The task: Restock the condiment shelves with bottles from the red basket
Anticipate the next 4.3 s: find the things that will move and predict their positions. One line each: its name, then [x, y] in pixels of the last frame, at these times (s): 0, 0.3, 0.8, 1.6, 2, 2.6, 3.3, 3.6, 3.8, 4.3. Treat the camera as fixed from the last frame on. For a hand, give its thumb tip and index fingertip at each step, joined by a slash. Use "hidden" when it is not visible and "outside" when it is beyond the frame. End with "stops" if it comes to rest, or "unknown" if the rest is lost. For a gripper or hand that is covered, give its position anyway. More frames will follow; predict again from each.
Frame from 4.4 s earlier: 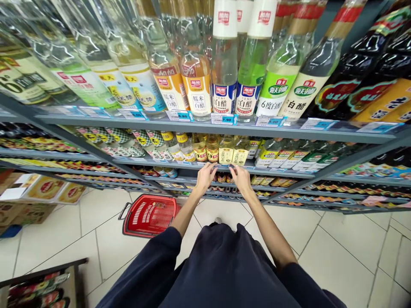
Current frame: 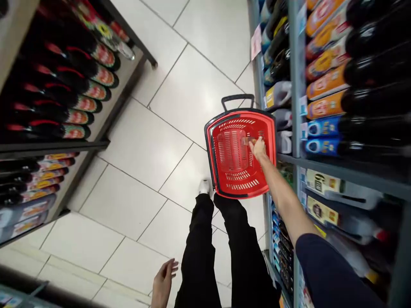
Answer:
right hand: [249, 142]/[256, 140] [252, 149]/[253, 151] unknown

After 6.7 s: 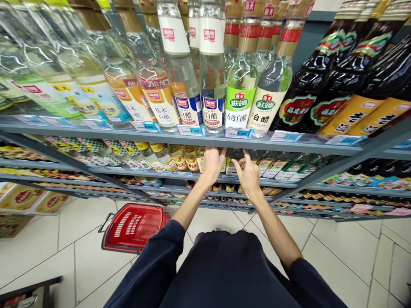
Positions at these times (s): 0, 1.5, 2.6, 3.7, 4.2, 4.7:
left hand: [224, 146]/[221, 143] [223, 163]/[224, 157] [224, 147]/[223, 147] [235, 190]/[232, 181] unknown
right hand: [233, 160]/[242, 149] [239, 170]/[241, 162] [230, 160]/[232, 155] [252, 182]/[252, 177] unknown

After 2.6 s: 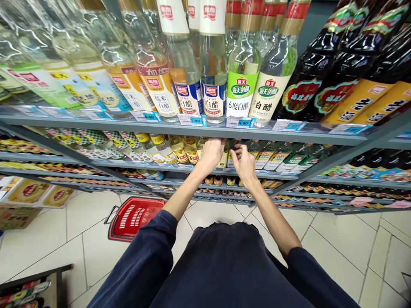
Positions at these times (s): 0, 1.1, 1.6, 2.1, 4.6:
left hand: [225, 138]/[224, 139] [237, 181]/[233, 173] unknown
right hand: [232, 151]/[234, 147] [254, 174]/[254, 169] unknown

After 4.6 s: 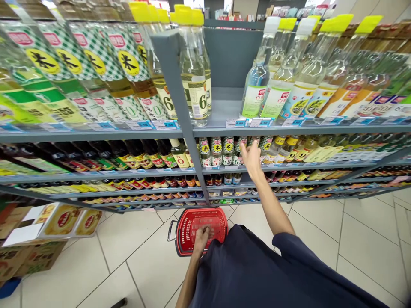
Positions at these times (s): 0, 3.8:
left hand: [212, 224]/[212, 227] outside
right hand: [243, 144]/[245, 142] [201, 253]/[199, 250]

